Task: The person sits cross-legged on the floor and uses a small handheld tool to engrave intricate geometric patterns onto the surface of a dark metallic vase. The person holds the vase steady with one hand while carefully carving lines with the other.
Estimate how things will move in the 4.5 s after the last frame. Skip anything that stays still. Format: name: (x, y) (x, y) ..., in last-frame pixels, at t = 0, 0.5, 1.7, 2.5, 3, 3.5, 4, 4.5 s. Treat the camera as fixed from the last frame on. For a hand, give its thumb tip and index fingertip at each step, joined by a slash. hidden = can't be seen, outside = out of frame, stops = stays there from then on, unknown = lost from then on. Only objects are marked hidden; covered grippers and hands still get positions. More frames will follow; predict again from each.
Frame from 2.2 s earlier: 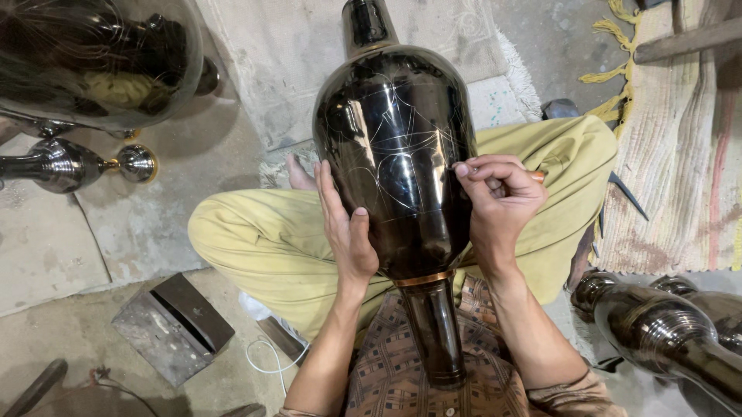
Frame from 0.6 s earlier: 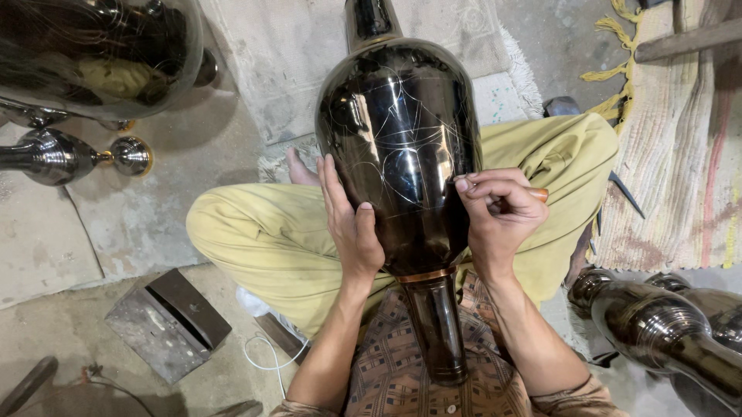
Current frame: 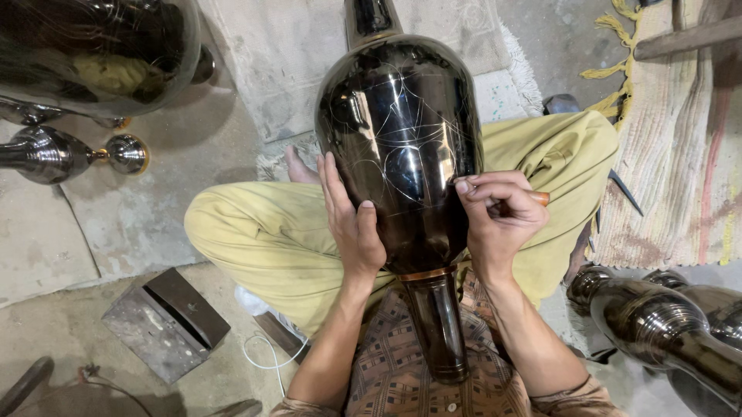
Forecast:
orange-handled engraving tool: (503, 191) (503, 197) (497, 207) (487, 214) (556, 180) (540, 173) (526, 166) (550, 167)
left hand: (363, 200)/(325, 156) (363, 201)/(326, 157) (360, 201)/(325, 156) (359, 200)/(323, 156) (362, 201)/(324, 154) (328, 163)/(307, 134) (327, 180)/(298, 150) (364, 185)/(334, 135)
right hand: (460, 182)/(470, 193) (461, 185)/(469, 198) (455, 193)/(461, 208) (446, 204)/(449, 220) (531, 175)/(540, 168) (484, 147)/(465, 171) (504, 166)/(489, 151) (520, 166)/(529, 141)

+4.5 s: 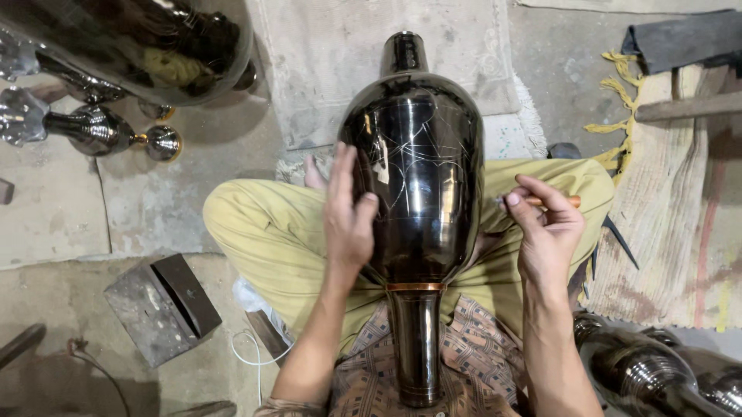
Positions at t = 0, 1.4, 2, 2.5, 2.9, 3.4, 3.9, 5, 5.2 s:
large dark engraved metal vase: (413, 188) (398, 166) (395, 165) (395, 164) (394, 165) (396, 164) stops
orange-handled engraving tool: (538, 202) (450, 149) (448, 147) (446, 144) (445, 143) (446, 143) (450, 146) (453, 155) (456, 156)
right hand: (511, 197)/(521, 177) (420, 157)/(415, 153) (419, 157)/(416, 155) (421, 157)/(416, 156) (419, 157)/(416, 158) (422, 160)/(418, 161) (422, 166)/(421, 166) (431, 181)/(430, 181) (430, 180)/(430, 179)

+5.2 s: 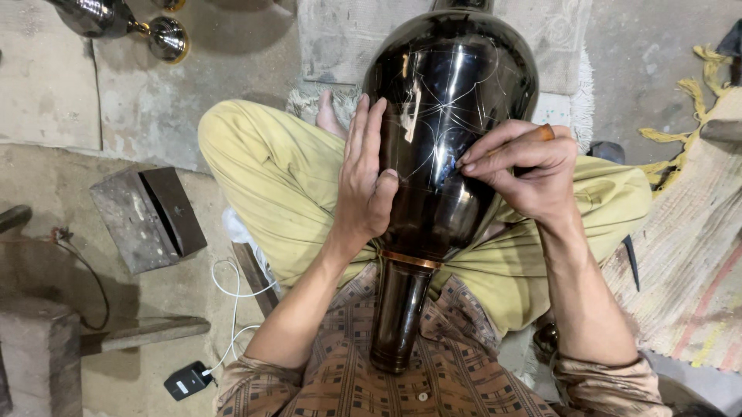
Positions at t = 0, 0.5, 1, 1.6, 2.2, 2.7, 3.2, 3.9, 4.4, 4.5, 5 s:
large dark engraved metal vase: (443, 139) (444, 140) (444, 140) (442, 140) (447, 146) (452, 150) (453, 152) (459, 149) stops
orange-handled engraving tool: (510, 146) (511, 151) (511, 156) (511, 166) (553, 151) (550, 154) (550, 158) (549, 165) (548, 171) (548, 172) (547, 179)
left hand: (391, 167)/(376, 102) (389, 170)/(377, 101) (392, 167)/(375, 102) (392, 168)/(375, 103) (388, 166)/(375, 99) (396, 179)/(385, 106) (399, 178)/(387, 104) (401, 177)/(394, 101) stops
right hand: (470, 166)/(472, 165) (473, 170)/(475, 171) (475, 175)/(479, 177) (488, 186)/(481, 187) (524, 154)/(546, 131) (513, 154)/(530, 138) (510, 158)/(522, 161) (508, 162)/(523, 166) (507, 164)/(521, 167) (507, 165)/(521, 170) (510, 170)/(524, 173)

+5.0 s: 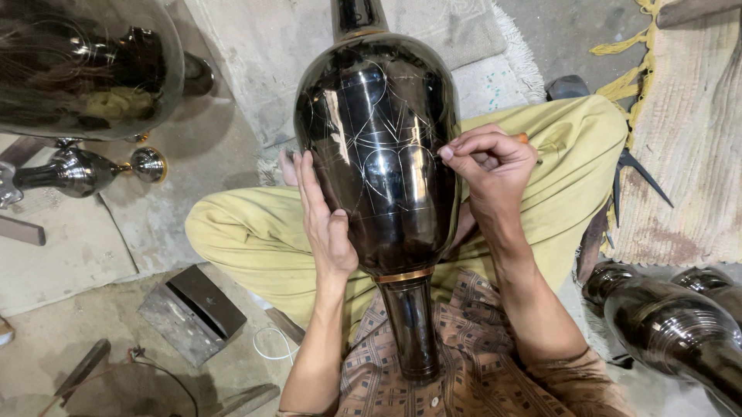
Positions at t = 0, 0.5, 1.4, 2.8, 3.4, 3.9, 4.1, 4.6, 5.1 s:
orange-handled engraving tool: (485, 146) (485, 153) (482, 170) (482, 184) (481, 183) (479, 191) (481, 191) (477, 195) (477, 200)
right hand: (447, 152)/(458, 151) (447, 156)/(458, 157) (446, 162)/(456, 165) (452, 173)/(461, 175) (450, 173)/(456, 173) (447, 181)/(452, 183) (451, 180)/(456, 182) (446, 185)/(452, 188) (444, 187)/(450, 193)

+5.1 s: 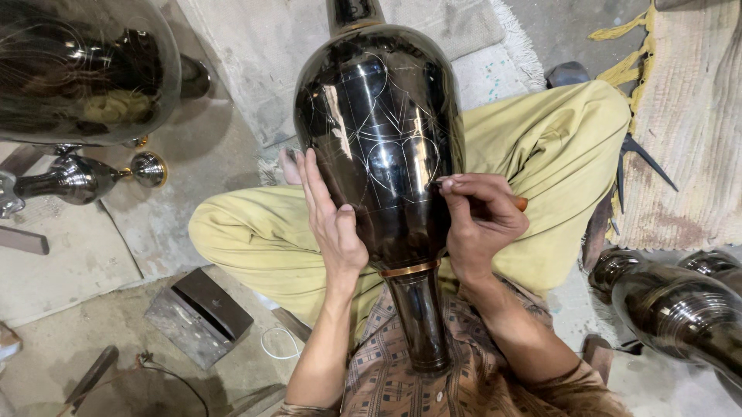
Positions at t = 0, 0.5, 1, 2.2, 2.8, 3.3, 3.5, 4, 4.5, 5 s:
large dark engraved metal vase: (383, 154) (382, 153) (380, 154) (377, 161) (387, 168) (390, 174) stops
orange-handled engraving tool: (481, 193) (480, 197) (475, 203) (470, 208) (578, 217) (593, 208) (679, 208) (664, 228) (611, 208) (516, 230)
left hand: (348, 210)/(307, 150) (348, 206)/(306, 148) (348, 207)/(309, 149) (346, 210)/(305, 154) (347, 212)/(310, 158) (348, 212)/(310, 163) (347, 213)/(311, 169) (347, 220)/(308, 178) (350, 225)/(315, 184) (337, 216)/(311, 175)
right hand: (447, 181)/(453, 187) (444, 182)/(449, 188) (438, 189)/(442, 198) (440, 197)/(439, 206) (547, 207)/(549, 197) (561, 197)/(572, 177) (659, 206)/(665, 174) (642, 227)/(642, 205) (589, 199)/(589, 181) (490, 235)/(484, 212)

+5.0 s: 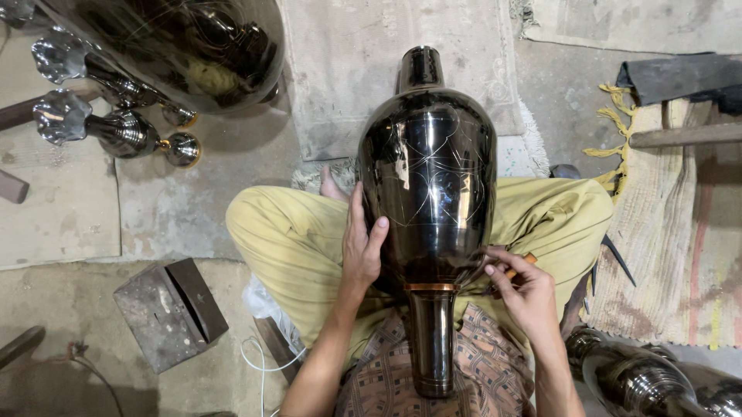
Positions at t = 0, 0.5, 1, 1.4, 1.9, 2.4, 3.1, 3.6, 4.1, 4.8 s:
large dark engraved metal vase: (428, 195) (426, 191) (411, 194) (423, 184) (422, 174) stops
orange-handled engraving tool: (511, 270) (505, 262) (532, 249) (533, 197) (484, 173) (480, 173) (477, 174) (474, 174) (470, 173) (468, 170)
left hand: (383, 216)/(356, 183) (495, 267)/(488, 232) (466, 281)/(476, 255) (474, 269)/(470, 260) (427, 221)/(370, 171) stops
right hand: (489, 271)/(487, 251) (486, 273)/(484, 252) (510, 250)/(507, 237) (495, 204)/(505, 188) (445, 170)/(453, 159) (442, 170)/(447, 165) (440, 171)/(444, 167) (437, 174)/(439, 171) (436, 178)/(437, 174) (437, 180)/(437, 178)

